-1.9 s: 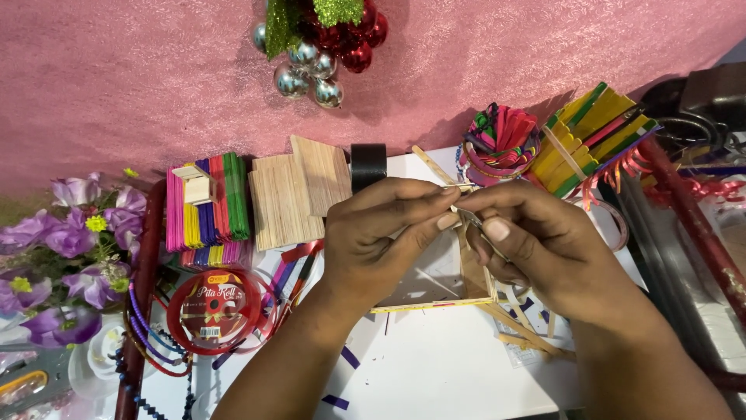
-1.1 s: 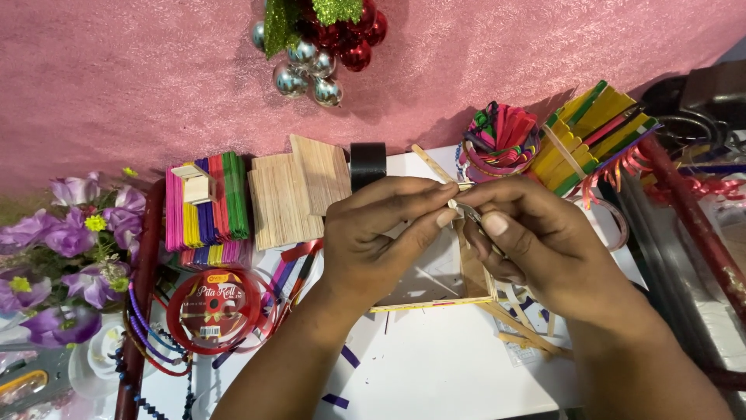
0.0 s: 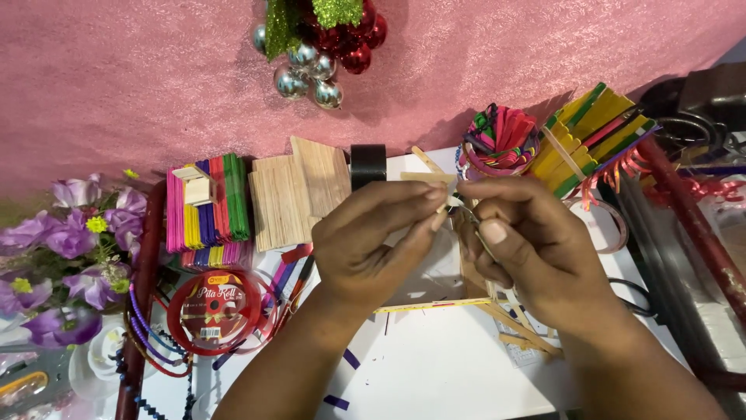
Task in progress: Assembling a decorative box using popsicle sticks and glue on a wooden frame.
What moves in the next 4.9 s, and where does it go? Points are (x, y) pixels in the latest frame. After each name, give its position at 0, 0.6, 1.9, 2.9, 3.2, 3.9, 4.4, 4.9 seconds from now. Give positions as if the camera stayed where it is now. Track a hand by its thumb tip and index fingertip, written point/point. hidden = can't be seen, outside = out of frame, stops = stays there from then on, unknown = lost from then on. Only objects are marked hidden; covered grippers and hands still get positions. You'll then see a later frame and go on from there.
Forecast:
popsicle stick box: (436, 259) (436, 259) (436, 259) (436, 259) (436, 259) (436, 259) (420, 263) (428, 261)
bent plain popsicle stick piece: (441, 187) (427, 184) (350, 213) (465, 247) (469, 243) (550, 237) (626, 243) (638, 259)
slim craft knife: (487, 243) (502, 234) (535, 267) (546, 288) stops
left hand: (438, 216)/(435, 198) (384, 202)/(370, 185) (311, 215)/(299, 180) (460, 252)/(460, 221) (463, 246)/(466, 228) (394, 347)/(393, 183) (417, 355)/(435, 270) (433, 311)/(455, 309)
right hand: (490, 229)/(466, 191) (505, 203)/(488, 181) (533, 256)/(521, 243) (479, 287)/(478, 253) (477, 260)/(483, 241) (571, 239)/(580, 218) (662, 251)/(665, 231) (664, 266)/(680, 245)

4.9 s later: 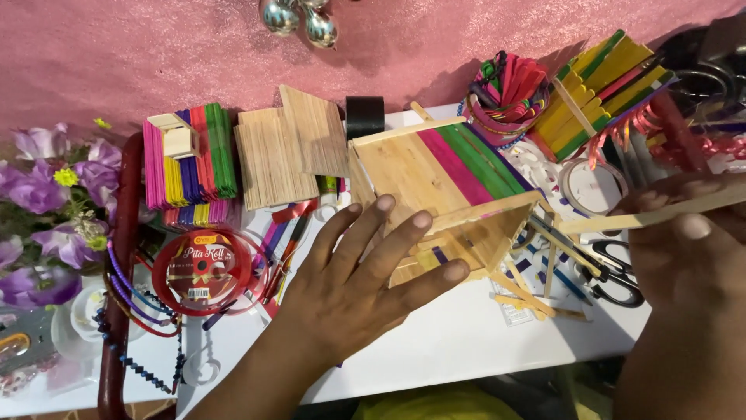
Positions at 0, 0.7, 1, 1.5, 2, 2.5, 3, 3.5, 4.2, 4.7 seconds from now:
popsicle stick box: (443, 198) (448, 188) (448, 193) (428, 187) (461, 242) (448, 219) (417, 227) (421, 232) (445, 223) (445, 223)
bent plain popsicle stick piece: (647, 217) (630, 176) (629, 165) (637, 165) (577, 155) (538, 120) (506, 180) (574, 243) (534, 275) (554, 266)
left hand: (435, 268)/(460, 263) (428, 244)/(467, 265) (428, 270)/(445, 246) (396, 297)/(325, 143) (349, 272)/(392, 191) (357, 260)/(393, 202) (366, 267)/(378, 250) (367, 240)/(342, 207) (527, 322)/(533, 288) (532, 299)/(539, 293)
right hand: (674, 224)/(693, 201) (648, 184)/(652, 170) (647, 173)/(651, 159) (657, 177)/(663, 170) (598, 171)/(622, 161) (567, 130)/(583, 126) (532, 196)/(556, 185) (586, 268)/(603, 261) (542, 307)/(551, 297) (534, 313)/(531, 286)

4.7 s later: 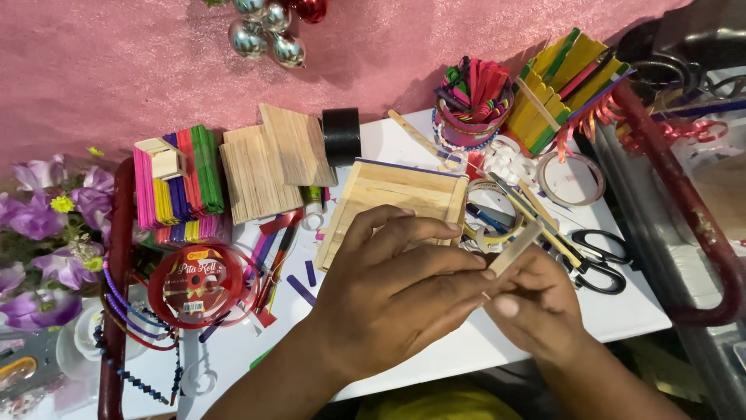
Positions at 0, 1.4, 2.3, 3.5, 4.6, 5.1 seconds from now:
bent plain popsicle stick piece: (508, 257) (454, 264) (441, 283) (436, 284) (424, 283) (411, 275)
left hand: (482, 289)/(487, 282) (426, 300)/(419, 295) (427, 304)/(422, 292) (427, 304)/(419, 292) (416, 297)/(405, 285) (407, 287)/(392, 273)
right hand: (499, 304)/(495, 278) (446, 306)/(451, 294) (443, 308)/(444, 298) (440, 308)/(440, 304) (430, 315)/(425, 297) (415, 304)/(420, 284)

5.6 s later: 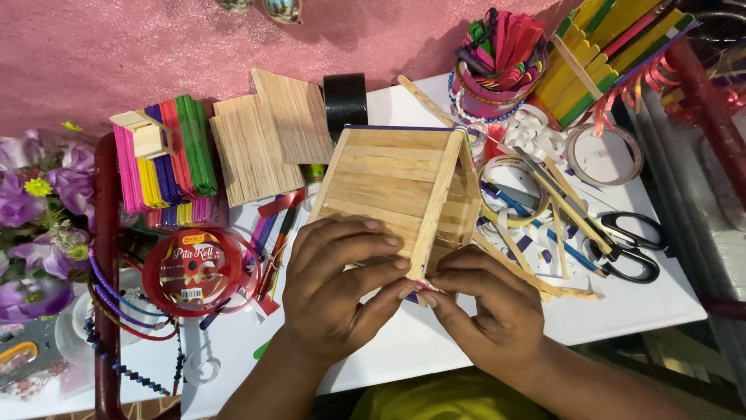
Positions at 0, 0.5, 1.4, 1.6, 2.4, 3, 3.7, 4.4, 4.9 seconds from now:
popsicle stick box: (396, 204) (398, 206) (399, 207) (399, 206) (402, 210) (410, 229) (423, 217) (426, 226) (426, 225)
left hand: (416, 278)/(402, 265) (411, 280)/(408, 266) (417, 285)/(419, 274) (420, 284)/(422, 275) (411, 276)/(417, 275) (406, 252)/(398, 229) (401, 224)/(398, 225) (390, 222)/(387, 226) (377, 239)/(380, 203)
right hand: (427, 293)/(433, 279) (425, 294)/(424, 277) (426, 300)/(417, 280) (426, 298)/(417, 278) (421, 212)/(411, 223) (429, 178)/(424, 184) (432, 202)/(413, 177) (431, 204)/(414, 186) (428, 196)/(411, 182)

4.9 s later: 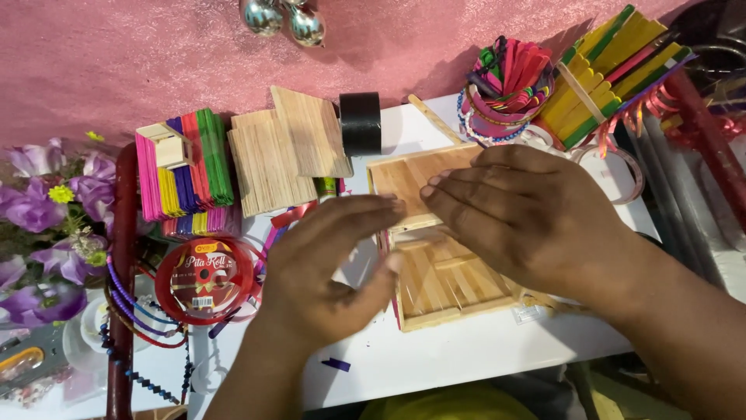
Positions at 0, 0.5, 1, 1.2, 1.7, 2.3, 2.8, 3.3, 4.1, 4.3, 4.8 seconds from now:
popsicle stick box: (441, 238) (448, 243) (448, 244) (447, 242) (437, 232) (418, 231) (409, 227) (418, 245) (413, 197) (419, 175) (405, 220)
left hand: (394, 251)/(398, 217) (401, 253)/(409, 241) (401, 251)/(411, 236) (403, 240)/(408, 220) (410, 223)/(410, 215) (414, 238)/(430, 201) (414, 233)/(414, 230) (409, 214)/(400, 230) (358, 266)/(291, 150) (333, 253)/(298, 174) (316, 277)/(294, 152)
right hand: (442, 211)/(427, 197) (426, 230)/(425, 228) (422, 241)/(422, 222) (428, 234)/(424, 212) (423, 227)/(431, 189) (435, 210)/(436, 168) (455, 209)/(439, 197) (456, 209)/(450, 193) (508, 195)/(500, 186) (508, 198)/(513, 195) (501, 275)/(501, 250)

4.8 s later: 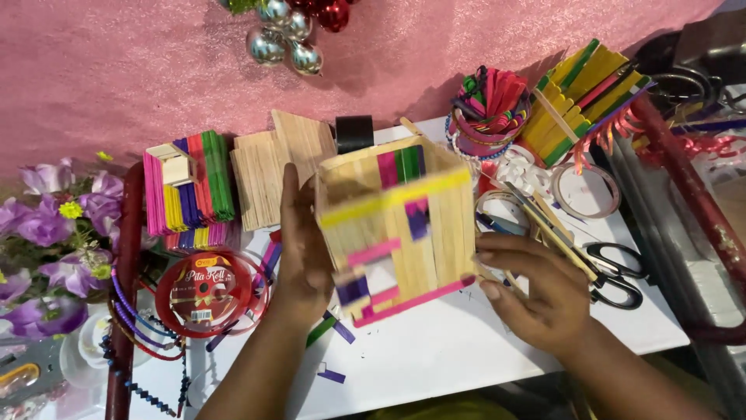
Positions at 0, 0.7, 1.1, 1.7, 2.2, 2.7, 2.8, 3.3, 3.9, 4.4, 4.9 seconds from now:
popsicle stick box: (396, 229) (408, 233) (411, 230) (407, 228) (411, 227) (411, 227) (411, 225) (409, 223) (410, 223) (411, 223) (404, 236)
left hand: (313, 280)/(293, 167) (373, 323)/(309, 176) (380, 320)/(339, 179) (365, 322)/(320, 173) (375, 313)/(332, 170) (371, 312)/(326, 171) (368, 309)/(326, 169) (377, 315)/(321, 184) (392, 304)/(321, 185) (388, 302)/(316, 180) (418, 325)/(364, 276)
right hand: (487, 281)/(487, 257) (474, 304)/(470, 156) (470, 293)/(463, 156) (477, 299)/(465, 159) (473, 293)/(462, 165) (470, 293)/(460, 164) (471, 292)/(460, 164) (473, 289)/(463, 161) (467, 289)/(462, 161) (470, 286)/(464, 164) (483, 262)/(469, 184)

